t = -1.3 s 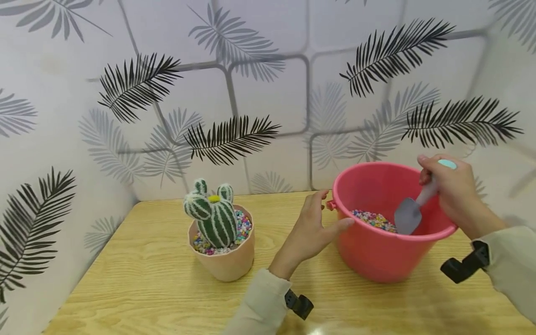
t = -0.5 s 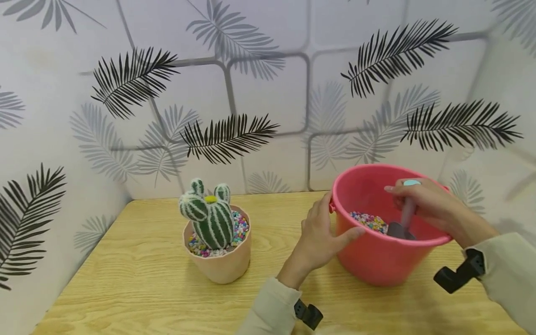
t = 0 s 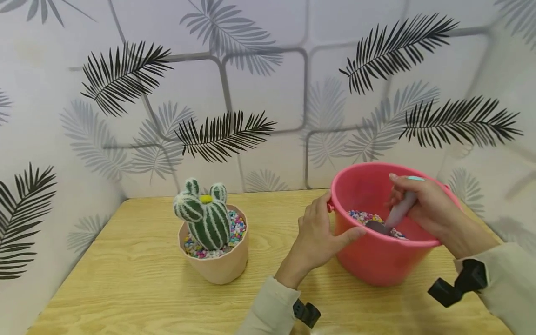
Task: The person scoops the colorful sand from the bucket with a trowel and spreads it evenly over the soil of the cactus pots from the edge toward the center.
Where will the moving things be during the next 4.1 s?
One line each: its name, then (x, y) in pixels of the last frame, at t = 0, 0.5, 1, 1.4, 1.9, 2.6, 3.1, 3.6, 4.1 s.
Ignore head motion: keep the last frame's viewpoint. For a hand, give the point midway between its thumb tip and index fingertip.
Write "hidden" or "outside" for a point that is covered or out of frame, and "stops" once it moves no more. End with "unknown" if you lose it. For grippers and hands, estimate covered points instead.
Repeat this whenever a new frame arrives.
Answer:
light blue trowel: (389, 224) (390, 208) (392, 202) (395, 198) (397, 194) (400, 189) (403, 187) (399, 187) (391, 188)
left hand: (345, 205) (345, 205) (343, 205) (342, 204) (341, 204) (340, 204) (338, 205) (327, 203) (307, 202)
right hand: (387, 184) (421, 170) (433, 167) (441, 168) (453, 169) (461, 171) (464, 172) (459, 171) (448, 169)

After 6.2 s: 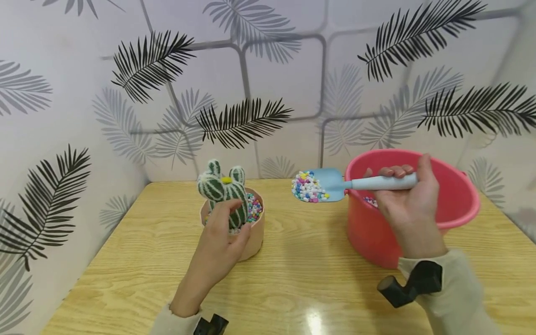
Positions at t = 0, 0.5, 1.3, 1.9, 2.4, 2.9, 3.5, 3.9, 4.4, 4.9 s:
light blue trowel: (351, 184) (339, 188) (309, 199) (296, 206) (291, 212) (290, 207) (284, 201) (283, 198) (283, 194) (281, 190)
left hand: (250, 209) (220, 209) (216, 200) (224, 207) (223, 210) stops
right hand: (406, 162) (393, 165) (360, 170) (343, 178) (335, 183) (329, 178) (316, 170) (309, 165) (307, 159) (301, 155)

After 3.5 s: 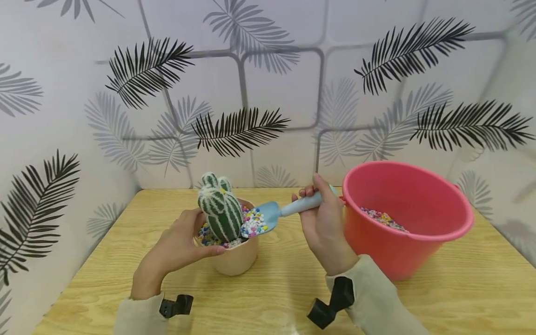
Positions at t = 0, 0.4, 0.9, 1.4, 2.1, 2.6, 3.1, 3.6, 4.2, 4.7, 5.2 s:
light blue trowel: (282, 211) (281, 208) (282, 204) (280, 200) (278, 204) (278, 205) (300, 190) (336, 181) (396, 171) (411, 189) hidden
right hand: (314, 180) (308, 175) (306, 169) (300, 165) (293, 169) (297, 170) (325, 154) (364, 139) (433, 130) (433, 147) unknown

